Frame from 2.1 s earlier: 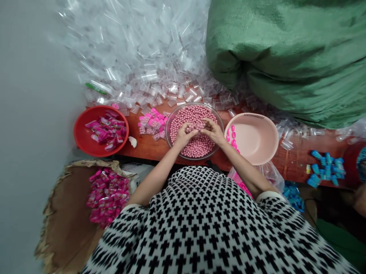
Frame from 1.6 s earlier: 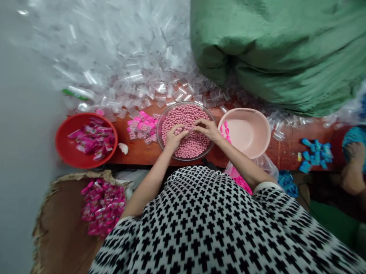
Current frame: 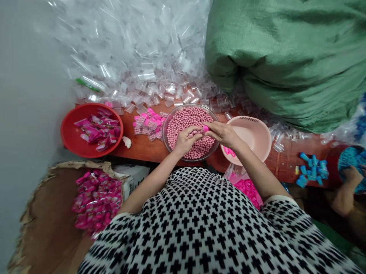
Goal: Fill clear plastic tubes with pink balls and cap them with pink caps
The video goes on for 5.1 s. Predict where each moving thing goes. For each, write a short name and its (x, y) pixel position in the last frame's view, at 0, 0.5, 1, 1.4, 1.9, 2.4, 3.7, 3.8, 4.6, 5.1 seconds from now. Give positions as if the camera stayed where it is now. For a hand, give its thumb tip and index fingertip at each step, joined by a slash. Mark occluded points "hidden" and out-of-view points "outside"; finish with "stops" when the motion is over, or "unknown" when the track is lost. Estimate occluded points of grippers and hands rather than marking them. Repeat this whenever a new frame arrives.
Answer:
clear plastic tube: (198, 132) (193, 134) (171, 124) (163, 129) (144, 120) hidden hidden hidden hidden hidden
pink cap: (205, 129) (199, 132) (181, 121) (170, 126) (144, 115) hidden hidden hidden hidden hidden
clear plastic tube: hidden hidden hidden hidden (137, 131) hidden (214, 135) (214, 134) (194, 125) (186, 121)
pink cap: hidden hidden hidden hidden hidden hidden (228, 126) (222, 123) (198, 114) (189, 113)
left hand: (202, 135)/(202, 130) (199, 134)/(198, 133) (178, 125)/(177, 122) (169, 130)/(169, 126) (123, 127)/(138, 123) unknown
right hand: (205, 134)/(201, 126) (198, 136)/(196, 130) (194, 125)/(189, 120) (167, 123)/(165, 126) (144, 119)/(152, 114) (156, 128)/(150, 127) (224, 134)/(229, 122) (220, 133)/(223, 122) (197, 121)/(199, 117) (190, 120)/(191, 116)

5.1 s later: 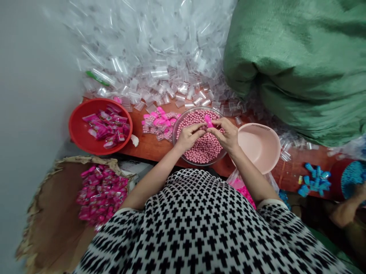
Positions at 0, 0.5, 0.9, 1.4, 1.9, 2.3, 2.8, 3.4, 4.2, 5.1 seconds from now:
clear plastic tube: (203, 128) (204, 131) (204, 132) (197, 133) (181, 134) (171, 129) (145, 119) hidden hidden hidden
pink cap: (208, 121) (208, 125) (208, 125) (204, 131) (188, 132) (176, 127) (149, 115) hidden hidden hidden
clear plastic tube: hidden hidden hidden hidden hidden hidden hidden hidden (197, 103) (211, 132)
left hand: (206, 131)/(207, 125) (207, 133)/(209, 129) (205, 134)/(209, 132) (199, 135)/(202, 129) (184, 134)/(187, 129) (175, 131)/(176, 125) (148, 118)/(150, 115) (182, 104)/(182, 99) (192, 111)/(188, 109) (199, 132)/(201, 128)
right hand: (209, 129)/(209, 124) (208, 134)/(209, 132) (207, 135)/(210, 132) (206, 124)/(203, 129) (190, 130)/(187, 131) (177, 124)/(176, 126) (174, 103)/(175, 104) (190, 105)/(189, 104) (200, 105)/(202, 101) (210, 136)/(209, 134)

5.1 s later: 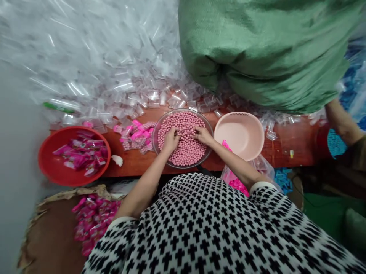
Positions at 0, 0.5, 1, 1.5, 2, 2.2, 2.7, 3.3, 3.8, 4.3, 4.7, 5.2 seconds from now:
clear plastic tube: (193, 132) (188, 134) (188, 136) (193, 142) (192, 142) (194, 141) (205, 139) (197, 137) (185, 144) (184, 148) (165, 138) (162, 143)
pink cap: hidden hidden hidden hidden hidden (226, 142) (213, 138) (207, 131) (192, 141) (191, 146) (174, 133) (170, 137)
left hand: (180, 135)/(182, 131) (188, 138)/(182, 133) (189, 137)/(181, 132) (197, 143)/(192, 138) (197, 143)/(193, 138) (197, 143)/(194, 137) (207, 142)/(205, 136) (195, 140)/(194, 134) (190, 144)/(189, 140) (189, 147)/(189, 145) (173, 139)/(172, 133) (167, 141)/(169, 135)
right hand: (193, 137)/(192, 134) (190, 138)/(191, 132) (193, 144)/(193, 134) (230, 147)/(229, 145) (236, 142)/(234, 139) (229, 145)/(226, 144) (216, 136)/(211, 129) (207, 137)/(202, 126) (194, 147)/(188, 139) (194, 150)/(185, 143) (191, 144)/(183, 125) (169, 135)/(169, 140)

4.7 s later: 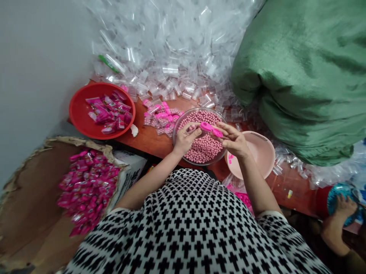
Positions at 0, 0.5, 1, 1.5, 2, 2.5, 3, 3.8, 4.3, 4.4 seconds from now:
clear plastic tube: (196, 128) (193, 131) (163, 121) hidden hidden hidden hidden hidden hidden hidden
pink cap: (206, 127) (202, 129) (167, 116) (157, 106) hidden hidden hidden hidden hidden hidden
clear plastic tube: hidden hidden hidden (147, 121) (183, 123) (203, 130) (205, 128) (216, 142) (227, 146) (231, 147)
pink cap: hidden hidden hidden hidden hidden hidden hidden (233, 156) (238, 152) (238, 149)
left hand: (203, 131)/(202, 126) (198, 131)/(200, 127) (170, 123)/(167, 116) (121, 109)/(156, 109) (176, 112)/(187, 118) (207, 137)/(206, 129) (208, 132)/(207, 126) (216, 145)/(218, 140) (231, 149)/(229, 144) (235, 150)/(234, 145)
right hand: (221, 142)/(217, 123) (204, 126)/(199, 131) (169, 115)/(173, 116) (157, 110)/(160, 107) (203, 136)/(201, 135) (210, 127)/(208, 124) (213, 134)/(211, 128) (239, 152)/(240, 152) (242, 152)/(244, 149) (238, 151)/(240, 147)

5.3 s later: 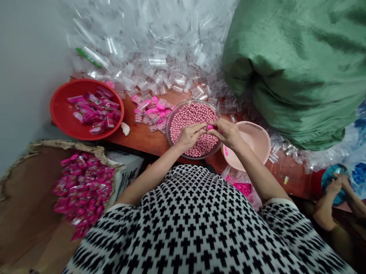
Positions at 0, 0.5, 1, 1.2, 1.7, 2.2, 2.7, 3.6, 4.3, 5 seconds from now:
clear plastic tube: (203, 127) (201, 131) (200, 129) (195, 128) (154, 109) hidden hidden hidden hidden hidden
pink cap: (210, 127) (207, 130) (207, 127) (203, 128) (162, 106) hidden hidden hidden hidden hidden
clear plastic tube: hidden hidden hidden hidden hidden hidden (184, 89) hidden (200, 126) (205, 126)
left hand: (207, 131)/(210, 127) (205, 132)/(209, 129) (203, 130)/(206, 125) (198, 130)/(201, 125) (157, 110)/(160, 106) (143, 105)/(142, 99) (179, 100)/(172, 84) (184, 129)/(187, 133) (198, 129)/(195, 124) (204, 130)/(200, 125)
right hand: (208, 132)/(208, 127) (202, 135)/(204, 130) (213, 126)/(207, 123) (202, 125)/(198, 128) (185, 93)/(187, 96) (184, 87)/(184, 81) (191, 82)/(188, 84) (213, 130)/(211, 129) (200, 132)/(199, 122) (208, 134)/(206, 124)

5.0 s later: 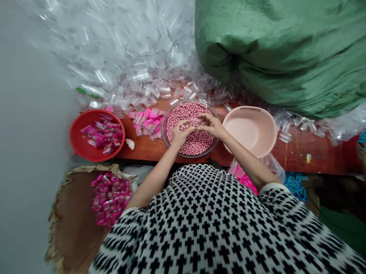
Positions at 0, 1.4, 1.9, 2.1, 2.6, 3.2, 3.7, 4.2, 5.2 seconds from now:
clear plastic tube: (194, 123) (200, 127) (197, 128) (204, 131) (214, 130) (204, 128) (202, 127) (194, 119) (170, 117)
pink cap: hidden (232, 143) (229, 142) (227, 141) (225, 123) (208, 121) (206, 119) (197, 107) (165, 108)
left hand: (194, 127)/(190, 122) (202, 130)/(199, 125) (201, 130)/(197, 126) (208, 133)/(203, 129) (216, 135)/(212, 130) (208, 131)/(206, 127) (205, 128)/(204, 125) (195, 120)/(194, 118) (170, 118)/(167, 116)
right hand: (197, 129)/(195, 120) (204, 133)/(207, 129) (231, 146)/(232, 143) (229, 144)/(230, 143) (227, 133)/(228, 131) (210, 128)/(210, 122) (206, 127)/(209, 124) (201, 120)/(205, 113) (180, 120)/(172, 98)

